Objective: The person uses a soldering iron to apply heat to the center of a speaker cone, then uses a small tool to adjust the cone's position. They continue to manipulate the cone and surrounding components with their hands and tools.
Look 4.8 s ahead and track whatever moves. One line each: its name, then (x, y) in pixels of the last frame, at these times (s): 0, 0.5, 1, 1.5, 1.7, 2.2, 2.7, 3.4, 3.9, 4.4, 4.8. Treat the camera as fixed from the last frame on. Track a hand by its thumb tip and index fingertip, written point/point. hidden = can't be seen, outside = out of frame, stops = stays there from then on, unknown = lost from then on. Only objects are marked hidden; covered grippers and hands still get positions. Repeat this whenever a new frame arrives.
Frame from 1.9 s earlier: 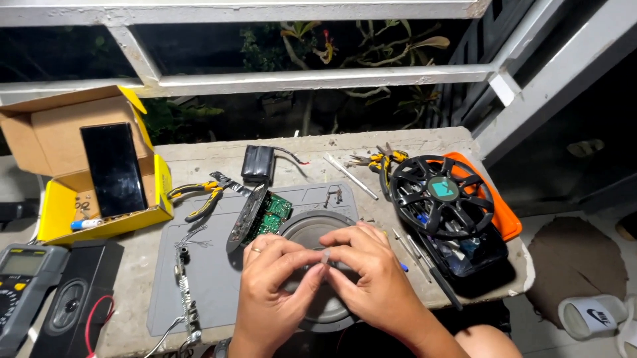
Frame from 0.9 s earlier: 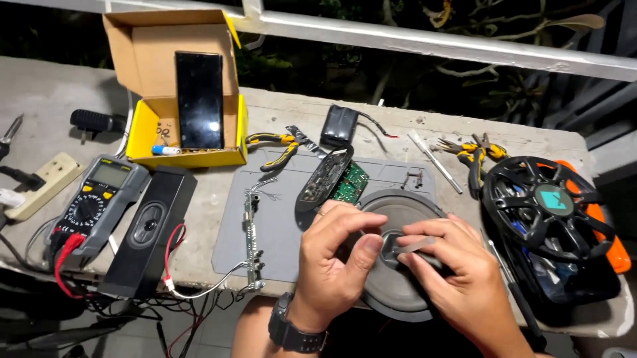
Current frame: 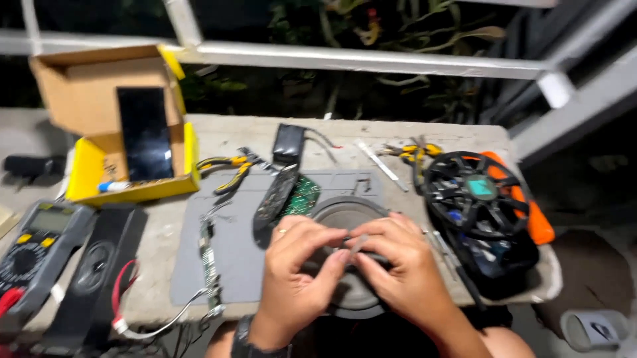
left hand: (347, 247)/(347, 238) (354, 251)/(349, 241) (350, 249)/(351, 243) (358, 251)/(357, 248) (358, 252)/(359, 250) (358, 255)/(356, 250) (359, 249)/(357, 242) stops
right hand: (353, 255)/(351, 253) (357, 254)/(355, 248) (358, 255)/(354, 247) (355, 258)/(354, 245) (352, 262)/(352, 242) (372, 254)/(356, 232) (389, 241)/(367, 232) (387, 245)/(374, 238) (380, 249)/(373, 238) (392, 243)/(377, 231) (386, 245)/(378, 230)

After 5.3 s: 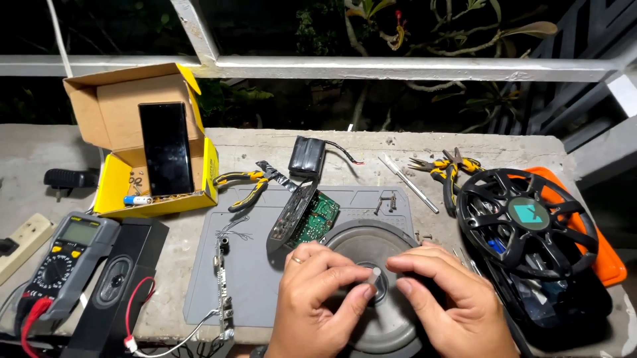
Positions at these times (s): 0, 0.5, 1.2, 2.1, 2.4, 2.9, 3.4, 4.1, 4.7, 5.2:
translucent glue stick: (373, 275) (374, 278) (379, 278) (386, 275) stops
left hand: (371, 283)/(371, 276) (361, 280)/(365, 275) (312, 265)/(333, 248) (313, 270)/(339, 255) (313, 269)/(340, 255) (313, 271)/(339, 255) (313, 271)/(340, 255) (312, 268)/(334, 251) (319, 286)/(348, 259) (322, 281)/(349, 258)
right hand: (401, 282)/(390, 265) (379, 286)/(373, 259) (367, 292)/(363, 284) (373, 290)/(369, 289) (373, 291)/(371, 292) (370, 291)/(362, 282) (368, 290)/(365, 288) (371, 289)/(364, 285) (371, 288)/(365, 287) (371, 288)/(368, 290)

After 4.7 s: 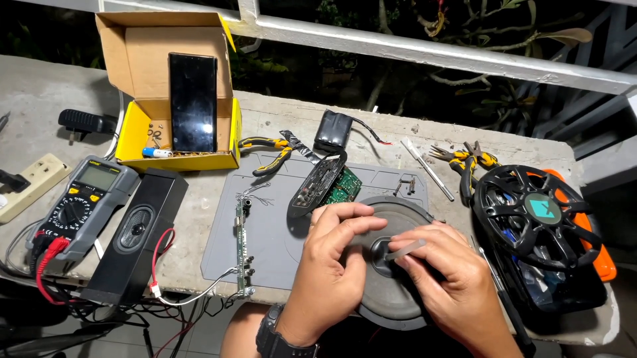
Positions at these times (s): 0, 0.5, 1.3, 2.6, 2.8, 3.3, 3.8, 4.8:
round gray speaker: (388, 259) (388, 259) (399, 266) stops
translucent glue stick: (407, 249) (406, 249) (400, 260) (405, 255) stops
left hand: (349, 249)/(383, 225) (352, 246)/(384, 225) (350, 243)/(366, 224) outside outside outside outside outside
right hand: (399, 256)/(393, 255) (399, 256)/(395, 258) (479, 291)/(473, 258) outside outside outside outside outside

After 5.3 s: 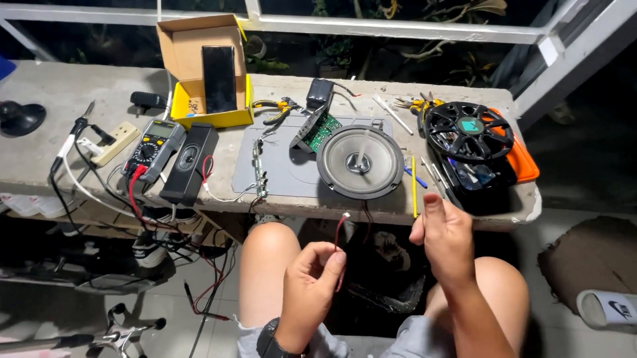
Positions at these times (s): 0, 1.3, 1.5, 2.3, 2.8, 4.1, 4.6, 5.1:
round gray speaker: (360, 162) (359, 161) (360, 161) (417, 137) (383, 142) (375, 138) stops
translucent glue stick: (362, 148) (361, 149) (361, 149) (436, 120) (396, 125) (378, 127) stops
red and black speaker wire with white connector: (337, 237) (333, 260) (337, 263) (357, 254) (390, 216) (354, 254) stops
green circuit board with black panel: (316, 130) (316, 130) (316, 130) (316, 130) (316, 130) (314, 134) (317, 129) (329, 166)
left hand: (342, 255)/(340, 258) (332, 239)/(329, 230) (324, 235)/(332, 225) (332, 234)/(337, 225) (378, 275)/(383, 273) (312, 162)/(290, 149) (300, 128)/(300, 125) (303, 185)/(305, 182)
right hand: (432, 193)/(416, 230) (384, 183)/(384, 168) (383, 183)/(384, 166) (450, 170)/(453, 150) (412, 166)/(410, 153) (401, 171)/(412, 163) (393, 220)/(385, 210) (400, 228)/(391, 212)

